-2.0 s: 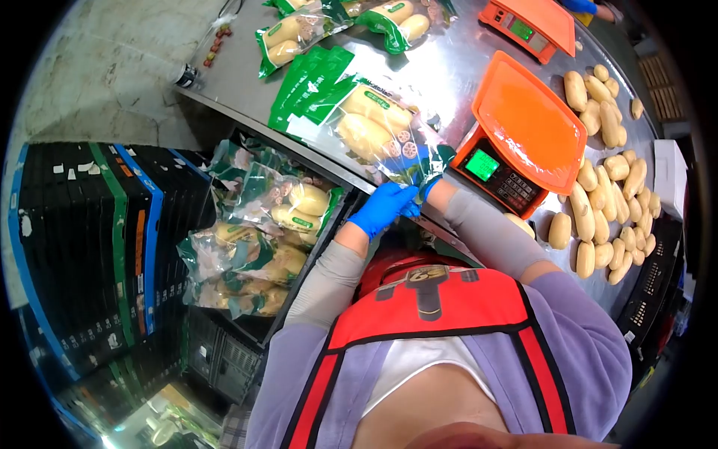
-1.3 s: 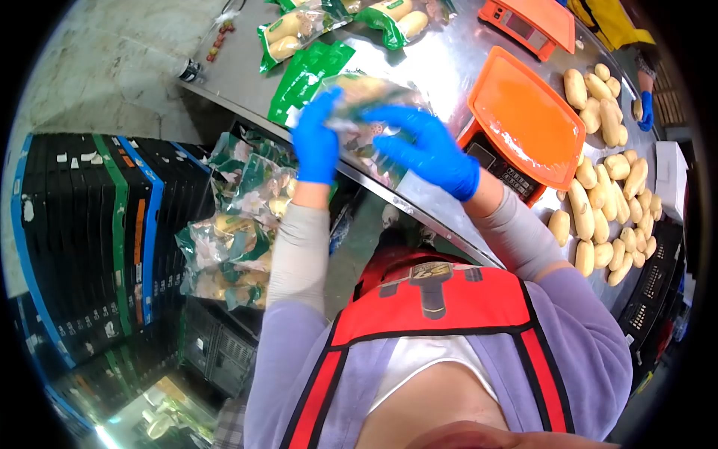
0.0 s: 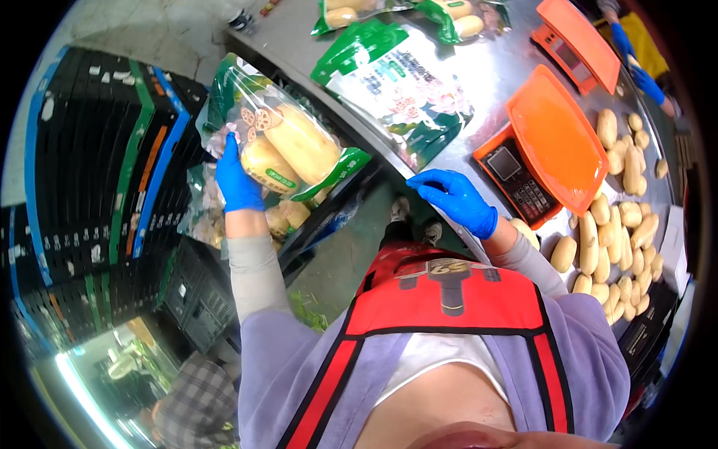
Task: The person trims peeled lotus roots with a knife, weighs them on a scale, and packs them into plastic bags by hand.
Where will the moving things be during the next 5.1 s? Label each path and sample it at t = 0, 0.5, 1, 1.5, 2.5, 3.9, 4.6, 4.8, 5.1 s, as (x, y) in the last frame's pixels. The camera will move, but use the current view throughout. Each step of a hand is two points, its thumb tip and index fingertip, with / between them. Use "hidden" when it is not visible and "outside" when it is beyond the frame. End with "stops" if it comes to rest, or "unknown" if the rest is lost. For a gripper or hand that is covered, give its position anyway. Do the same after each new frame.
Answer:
green-trimmed plastic bag of lotus roots: (280, 140) (404, 45) (443, 27) stops
large peeled lotus root: (629, 213) (629, 213) (629, 213) (632, 210) (600, 206) (588, 223) (590, 228) (590, 234) (587, 235)
wooden-handled knife: (538, 272) (538, 272) (538, 272) (538, 272) (538, 272) (538, 272) (609, 287) (616, 285) (629, 265)
left hand: (233, 133)/(237, 125) (348, 22)/(358, 23) outside/(411, 4) (369, 34)/(366, 38) (605, 188)/(603, 192) (595, 227)/(591, 218) (595, 249)/(598, 223) (593, 256)/(600, 226) (590, 257)/(598, 224)
right hand: (424, 192)/(412, 184) (497, 204)/(491, 192) (584, 262)/(585, 255) (623, 201)/(641, 216) (609, 249)/(624, 204) (562, 286)/(569, 277) (589, 302)/(595, 288) (608, 290)/(614, 281) (615, 284)/(624, 280)

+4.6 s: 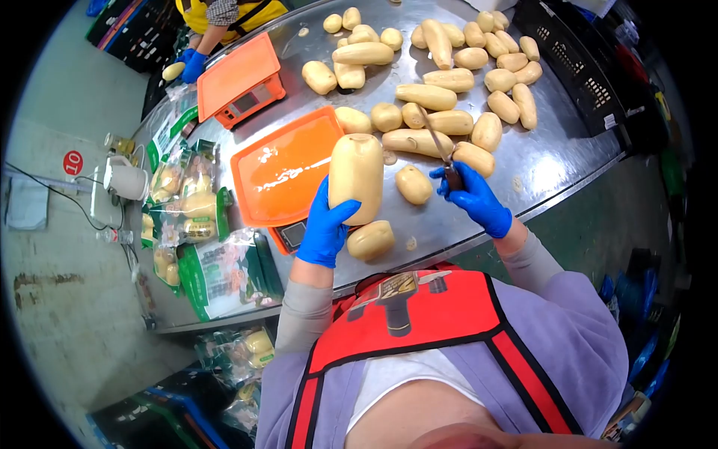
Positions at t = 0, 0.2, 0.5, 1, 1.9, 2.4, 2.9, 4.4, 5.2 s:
large peeled lotus root: (356, 178) (362, 179) (367, 179) (367, 178) (269, 145) (313, 139) (280, 170) (260, 178) (260, 178)
wooden-handled knife: (442, 152) (437, 146) (401, 133) (390, 152) (424, 223) (425, 213) (431, 210) stops
medium peeled lotus root: (451, 35) (451, 35) (451, 35) (451, 35) (451, 35) (451, 35) (451, 35) (423, 37) (395, 75)
left hand: (353, 201)/(350, 169) (362, 205)/(353, 168) (367, 205)/(353, 166) (370, 207)/(354, 168) (295, 162)/(252, 141) (287, 146)/(317, 126) (279, 176)/(252, 164) (211, 218)/(212, 213) (239, 231)/(225, 219)
right hand: (447, 190)/(439, 172) (435, 164)/(434, 146) (421, 160)/(420, 143) (416, 154)/(407, 142) (433, 226)/(434, 217) (440, 218)/(442, 206) (460, 99)/(468, 90) (423, 42)/(419, 28) (396, 72)/(399, 68)

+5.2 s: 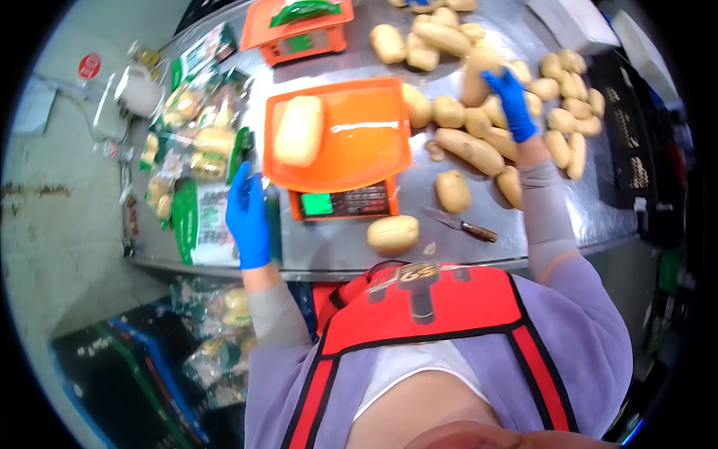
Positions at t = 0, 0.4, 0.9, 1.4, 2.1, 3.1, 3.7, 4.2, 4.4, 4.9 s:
large peeled lotus root: (298, 131) (302, 128) (327, 129) stops
medium peeled lotus root: (480, 76) (400, 121) (367, 116) stops
small peeled lotus root: hidden hidden hidden (442, 20) (442, 20) (442, 20) (419, 20) (418, 33) (418, 41) (415, 74)
left hand: (259, 185)/(245, 167) (322, 157)/(277, 121) (320, 155)/(287, 128) (229, 206)/(214, 200) (244, 218)/(228, 211) (244, 219)/(229, 211) (245, 220)/(229, 213) (246, 218)/(230, 210) (245, 218)/(229, 210) (259, 179)/(240, 163)
right hand: (483, 75)/(485, 71) (398, 111)/(405, 96) (397, 105)/(400, 97) (530, 101)/(533, 100) (509, 62)/(527, 56) (507, 64)/(526, 55) (417, 26)/(425, 25) (405, 26)/(415, 20) (413, 15)/(420, 10) (425, 88)/(410, 83)

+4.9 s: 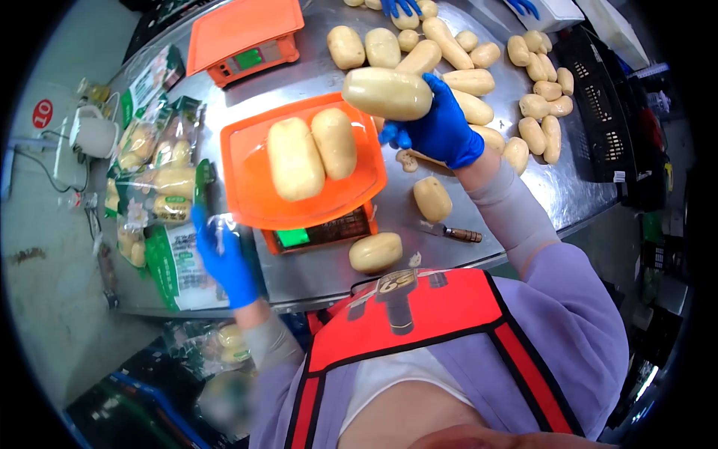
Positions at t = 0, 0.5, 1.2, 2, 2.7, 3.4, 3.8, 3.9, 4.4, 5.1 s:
large peeled lotus root: (295, 159) (295, 159) (295, 159) (295, 159) (295, 159) (295, 159) (295, 159) (295, 159) (316, 173) (307, 193)
medium peeled lotus root: (334, 143) (334, 143) (334, 143) (334, 143) (338, 137) (400, 160) (396, 168) (396, 170) (391, 182) (391, 182)
small peeled lotus root: (387, 93) (387, 218) (333, 230) (337, 216) (251, 180) stops
green-trimmed printed plastic bag: (196, 266) (196, 266) (196, 266) (196, 266) (196, 266) (196, 266) (196, 266) (196, 266) (202, 268) (210, 259)
left hand: (228, 226)/(205, 211) (383, 223)/(376, 199) (344, 239)/(311, 212) (354, 232)/(308, 186) (265, 184)/(230, 182) (253, 274)/(224, 268) (245, 276)/(235, 268) (249, 277)/(236, 268) (246, 281)/(237, 276) (246, 276)/(243, 275)
right hand: (397, 105)/(380, 100) (425, 210)/(414, 190) (385, 214)/(369, 167) (344, 222)/(336, 171) (346, 156)/(350, 108) (411, 179)/(396, 157) (357, 175)/(336, 155) (336, 155)/(300, 143) (339, 184)/(306, 148) (338, 179)/(315, 183)

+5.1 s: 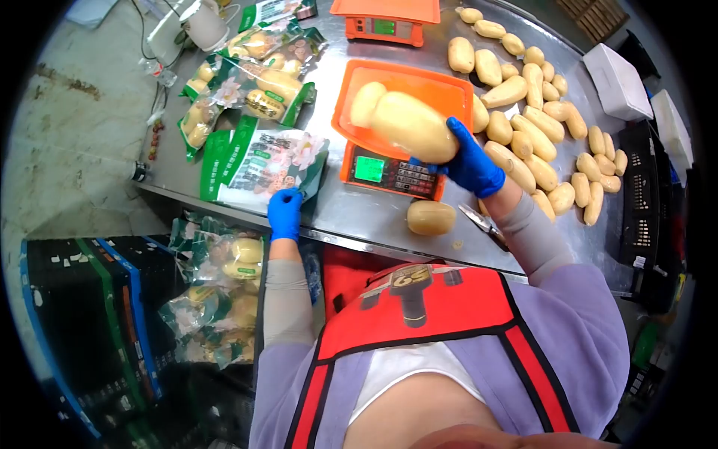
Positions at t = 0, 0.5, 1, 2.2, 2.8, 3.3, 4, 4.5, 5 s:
large peeled lotus root: (414, 127) (306, 190) (304, 190) (271, 155) (269, 154) (259, 153) stops
small peeled lotus root: (366, 103) (366, 103) (366, 103) (366, 103) (366, 103) (366, 103) (336, 142) (374, 147) (365, 164)
green-trimmed printed plastic bag: (273, 165) (264, 167) (267, 148) (266, 153) (269, 164) (267, 168) (260, 171) stops
left hand: (299, 194)/(296, 194) (277, 196)/(276, 192) (286, 187)/(283, 180) (313, 195)/(308, 185) (270, 187)/(273, 191) (258, 186)/(266, 189) (316, 170)/(290, 133) (359, 154)/(340, 116) (342, 153)/(336, 126)
right hand: (446, 123)/(422, 124) (323, 193)/(316, 184) (311, 207)/(309, 170) (281, 168)/(278, 153) (276, 154)/(268, 150) (310, 189)/(308, 181) (343, 168)/(337, 113) (429, 158)/(430, 148) (379, 194)/(391, 144)

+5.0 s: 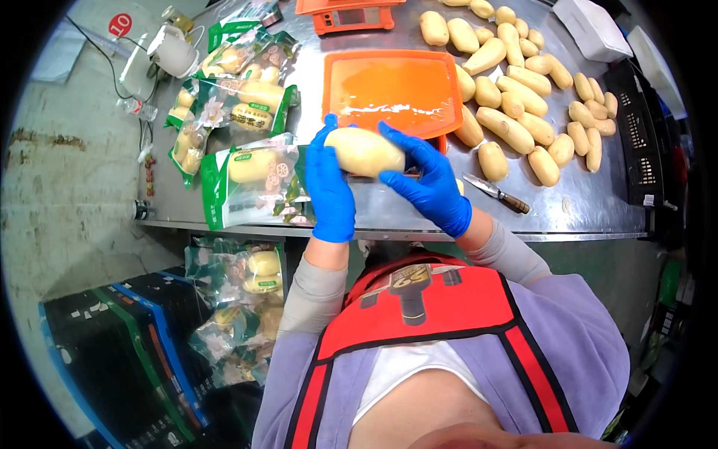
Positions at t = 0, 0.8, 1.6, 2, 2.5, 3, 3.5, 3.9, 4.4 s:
small peeled lotus root: (365, 153) (342, 167) (340, 170) (337, 169) (318, 169) (322, 175) (277, 188) (261, 196) (253, 196)
left hand: (340, 147)/(327, 122) (303, 142)/(348, 131) (303, 163)/(320, 152) (299, 162)/(316, 155) (282, 192)/(298, 199) (273, 195)/(284, 198) (282, 202)/(289, 207) (290, 210)/(297, 214) (296, 210)/(302, 213)
right hand: (385, 180)/(386, 128) (381, 164)/(379, 116) (346, 159)/(338, 142) (356, 157)/(342, 158) (329, 178)/(327, 155) (328, 186)/(323, 160) (295, 197)/(285, 193) (284, 197)/(281, 191) (290, 185)/(292, 185)

